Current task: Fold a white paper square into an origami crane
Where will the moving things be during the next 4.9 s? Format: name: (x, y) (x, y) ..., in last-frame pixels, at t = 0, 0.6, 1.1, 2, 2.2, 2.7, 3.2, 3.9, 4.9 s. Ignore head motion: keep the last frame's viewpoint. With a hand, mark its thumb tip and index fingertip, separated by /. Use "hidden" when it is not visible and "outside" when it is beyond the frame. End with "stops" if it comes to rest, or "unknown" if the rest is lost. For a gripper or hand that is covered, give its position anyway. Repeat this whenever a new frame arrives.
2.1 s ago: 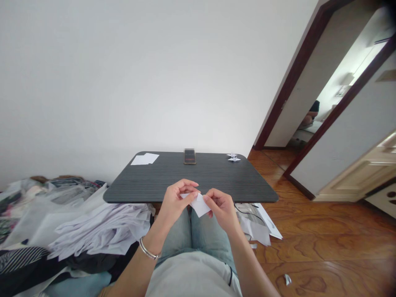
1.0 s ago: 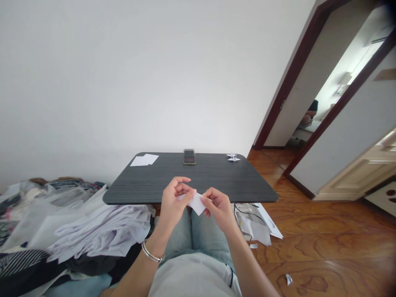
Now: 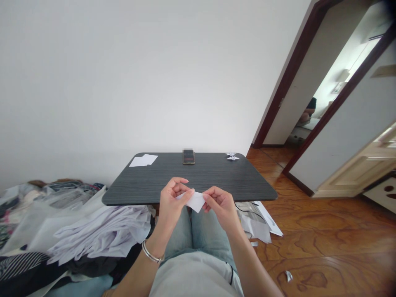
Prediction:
partly folded white origami paper: (196, 201) (196, 200) (195, 201) (195, 207) (194, 210) (197, 214) (200, 216) (202, 212) (202, 203)
left hand: (196, 190)/(187, 183) (195, 190)/(187, 184) (197, 194)/(194, 188) (199, 196)/(196, 203) (201, 200)/(195, 204) (202, 199)/(195, 205) (204, 200)/(196, 207) (205, 199)/(198, 205) (200, 193)/(198, 204)
right hand: (203, 195)/(203, 200) (205, 192)/(205, 202) (205, 194)/(204, 203) (201, 198)/(200, 205) (201, 199)/(200, 206) (202, 199)/(202, 206) (204, 197)/(204, 206) (205, 194)/(206, 203) (208, 188)/(210, 198)

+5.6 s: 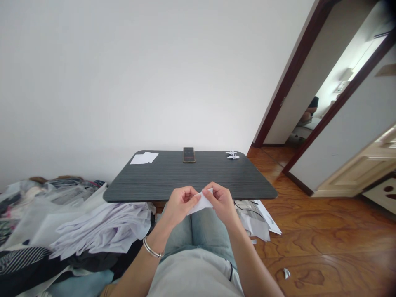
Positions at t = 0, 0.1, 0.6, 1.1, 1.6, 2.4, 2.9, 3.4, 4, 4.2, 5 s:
partly folded white origami paper: (202, 202) (203, 201) (202, 199) (202, 197) (202, 198) (198, 198) (198, 197) (199, 193) (195, 193) (198, 187) (193, 186)
left hand: (205, 195)/(198, 203) (204, 195)/(198, 203) (201, 193)/(195, 201) (201, 192)/(197, 200) (201, 192)/(196, 200) (198, 190)/(195, 197) (195, 190)/(193, 197) (196, 191)/(198, 191) (193, 191)/(192, 186) (196, 205)/(193, 189) (193, 193)/(192, 196)
right hand: (203, 190)/(205, 198) (203, 191)/(205, 198) (208, 188)/(201, 192) (208, 186)/(204, 193) (202, 190)/(203, 196) (202, 190)/(201, 195) (207, 187)/(204, 193) (210, 186)/(206, 185) (204, 201)/(203, 200) (205, 197)/(205, 197) (202, 196)/(202, 198)

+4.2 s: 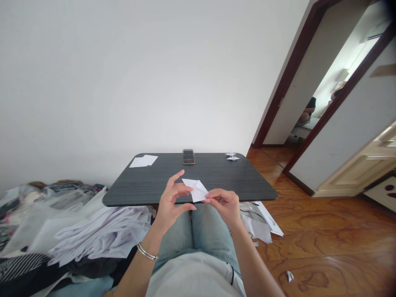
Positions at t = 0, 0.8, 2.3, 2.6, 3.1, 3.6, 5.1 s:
left hand: (196, 207)/(192, 192) (192, 196)/(191, 199) (192, 190)/(188, 197) stops

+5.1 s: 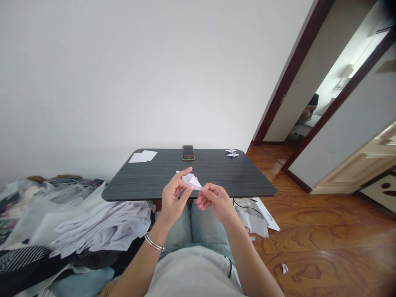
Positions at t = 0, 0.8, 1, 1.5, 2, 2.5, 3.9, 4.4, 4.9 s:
right hand: (202, 188)/(201, 196) (203, 190)/(204, 186) (200, 191)/(202, 190) (201, 193)/(206, 195) (202, 189)/(201, 195) (202, 190)/(201, 197) (201, 187)/(200, 193) (201, 187)/(199, 196) (198, 187)/(199, 190)

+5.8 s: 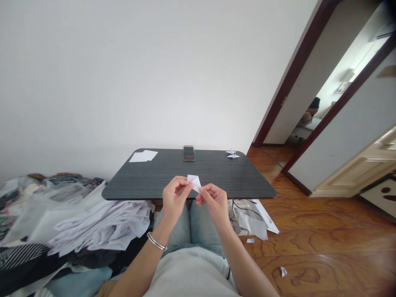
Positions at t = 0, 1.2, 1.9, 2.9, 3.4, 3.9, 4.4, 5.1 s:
left hand: (192, 184)/(192, 187) (192, 185)/(191, 188) (194, 185)/(187, 181) (194, 185)/(190, 181) (194, 186)/(190, 180) (194, 188)/(190, 182) (193, 185)/(189, 181) (189, 184)/(183, 177)

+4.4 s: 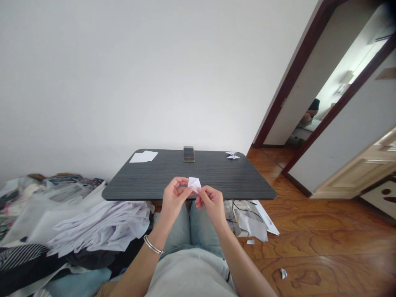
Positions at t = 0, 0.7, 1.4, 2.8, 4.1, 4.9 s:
partly folded white origami paper: (194, 184) (190, 182) (189, 186) (199, 189) (197, 196) (199, 196)
left hand: (193, 186)/(189, 182) (189, 185)/(183, 178) (194, 189)/(190, 178) (194, 188)/(196, 185) (199, 190)/(194, 200) (199, 192)/(197, 201)
right hand: (199, 188)/(198, 198) (201, 189)/(198, 194) (198, 190)/(197, 195) (194, 195)/(204, 177) (205, 187)/(204, 191) (205, 185)/(202, 186)

